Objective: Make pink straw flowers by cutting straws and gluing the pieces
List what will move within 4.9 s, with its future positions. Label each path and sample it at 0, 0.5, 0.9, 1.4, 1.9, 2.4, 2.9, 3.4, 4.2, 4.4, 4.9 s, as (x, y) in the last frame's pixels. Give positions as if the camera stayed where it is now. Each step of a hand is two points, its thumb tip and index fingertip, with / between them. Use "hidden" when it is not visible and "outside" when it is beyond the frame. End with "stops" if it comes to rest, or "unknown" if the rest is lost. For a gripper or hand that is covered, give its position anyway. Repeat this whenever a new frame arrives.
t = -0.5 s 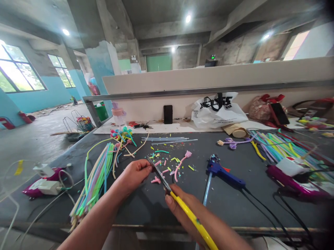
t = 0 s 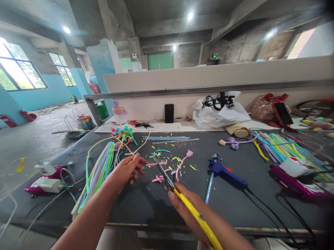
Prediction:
left hand: (144, 155)/(147, 164) (155, 169)/(150, 176) (156, 167)/(153, 173) (156, 168)/(155, 174) (154, 166)/(154, 169) (156, 166)/(153, 172) (155, 166)/(152, 171) (156, 166)/(154, 171) (159, 167)/(155, 174) (154, 168)/(150, 173) (142, 163)/(140, 166)
right hand: (169, 192)/(170, 199) (168, 194)/(170, 200) (168, 197)/(169, 197) (169, 194)/(172, 200) (170, 191)/(175, 201) (169, 195)/(174, 203) (168, 198)/(169, 199) (168, 197)/(170, 201) (168, 193)/(176, 204) (174, 184)/(174, 203) (174, 184)/(161, 194)

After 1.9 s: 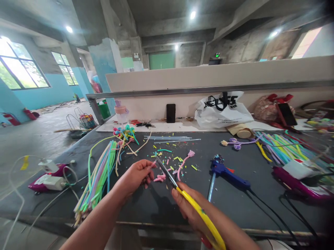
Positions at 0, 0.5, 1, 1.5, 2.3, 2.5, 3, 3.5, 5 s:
scissors with red and yellow handles: (182, 195) (182, 198) (179, 200) (180, 200) (184, 198) (187, 196) (180, 197) (148, 189) (135, 165)
left hand: (156, 166)/(155, 169) (158, 165)/(155, 171) (157, 166)/(154, 171) (158, 166)/(156, 171) (161, 167)/(157, 173) (156, 168)/(152, 173) (144, 162)/(142, 165) (146, 167)/(148, 173) (193, 153)/(191, 155)
right hand: (172, 190)/(177, 201) (171, 195)/(176, 203) (170, 198)/(171, 199) (170, 197)/(172, 200) (170, 193)/(178, 203) (176, 184)/(176, 203) (176, 183)/(163, 193) (143, 177)/(131, 190) (189, 170)/(189, 176)

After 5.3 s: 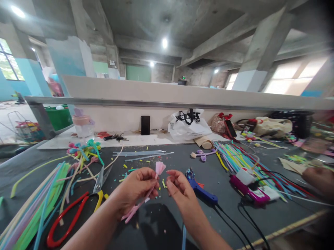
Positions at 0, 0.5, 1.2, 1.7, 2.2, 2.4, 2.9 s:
pink straw flower with stem: (151, 187) (164, 189) (153, 198) (152, 203) (144, 200) (144, 199) (141, 198)
blue hot glue gun: (197, 188) (197, 188) (197, 188) (197, 188) (193, 187) (193, 186) (202, 174)
left hand: (161, 181)/(156, 180) (165, 189)/(165, 189) (157, 192)/(159, 197) (155, 192)/(159, 196) (150, 185)/(154, 183) (151, 186)/(154, 182) (147, 181)/(151, 180)
right hand: (168, 181)/(168, 175) (164, 190)/(162, 184) (159, 202)/(155, 181) (166, 196)/(163, 177) (204, 200)/(196, 178) (204, 197)/(197, 177) (192, 180)/(187, 179)

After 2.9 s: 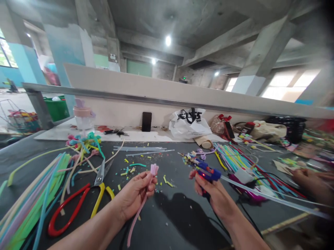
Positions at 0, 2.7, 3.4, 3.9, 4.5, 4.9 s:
pink straw flower with stem: (146, 191) (144, 193) (122, 174) (125, 176) (132, 186) (137, 194)
blue hot glue gun: (206, 171) (184, 191) (182, 184) (170, 190) stops
left hand: (152, 174)/(156, 174) (154, 177)/(154, 173) (130, 158)/(130, 154) (132, 161)/(133, 159) (143, 168)/(144, 168) (149, 175)/(152, 175)
right hand: (196, 176)/(190, 175) (172, 196)/(177, 203) (189, 190)/(182, 177) (143, 189)/(140, 189) (158, 177)/(157, 179) (162, 175)/(162, 178)

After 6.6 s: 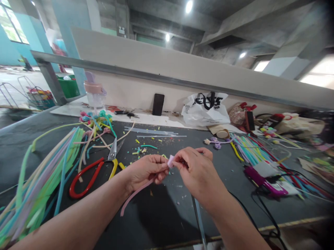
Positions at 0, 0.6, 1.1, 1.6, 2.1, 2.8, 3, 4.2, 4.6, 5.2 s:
pink straw flower with stem: (153, 178) (153, 178) (153, 178) (151, 177) (154, 178) (157, 170) (157, 170) (164, 170) stops
left hand: (170, 166)/(170, 168) (168, 164)/(170, 165) (169, 167)/(170, 168) (167, 164)/(168, 164) (169, 164)/(171, 166) (164, 154)/(161, 159) (164, 155)/(161, 160) (166, 155)/(164, 161) stops
right hand: (176, 159)/(175, 165) (179, 158)/(176, 159) (181, 161)/(177, 166) (183, 155)/(179, 154) (179, 157)/(172, 154) (205, 181)/(195, 163) (206, 180)/(198, 165) (186, 178)/(192, 182) (184, 176)/(191, 180) (183, 174)/(191, 179)

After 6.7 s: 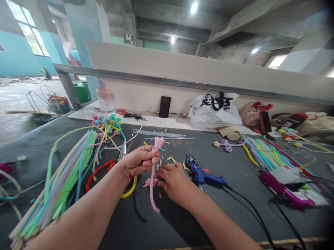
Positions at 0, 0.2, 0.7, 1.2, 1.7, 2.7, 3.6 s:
pink straw flower with stem: (154, 167) (159, 172) (162, 171) (163, 176) (161, 179) (161, 184) (159, 185)
short pink straw snippet: hidden hidden (169, 171) (170, 170) (186, 163) (181, 169) (180, 171)
left hand: (158, 152)/(158, 156) (163, 158)/(161, 162) (166, 158)/(163, 162) (168, 163)/(167, 167) (172, 167)/(171, 170) (173, 174)/(175, 178) (173, 178)/(176, 181)
right hand: (158, 182)/(157, 181) (163, 177)/(162, 180) (170, 169)/(172, 174) (173, 169)/(173, 176) (191, 161)/(193, 166) (189, 166)/(183, 170) (189, 168)/(184, 174)

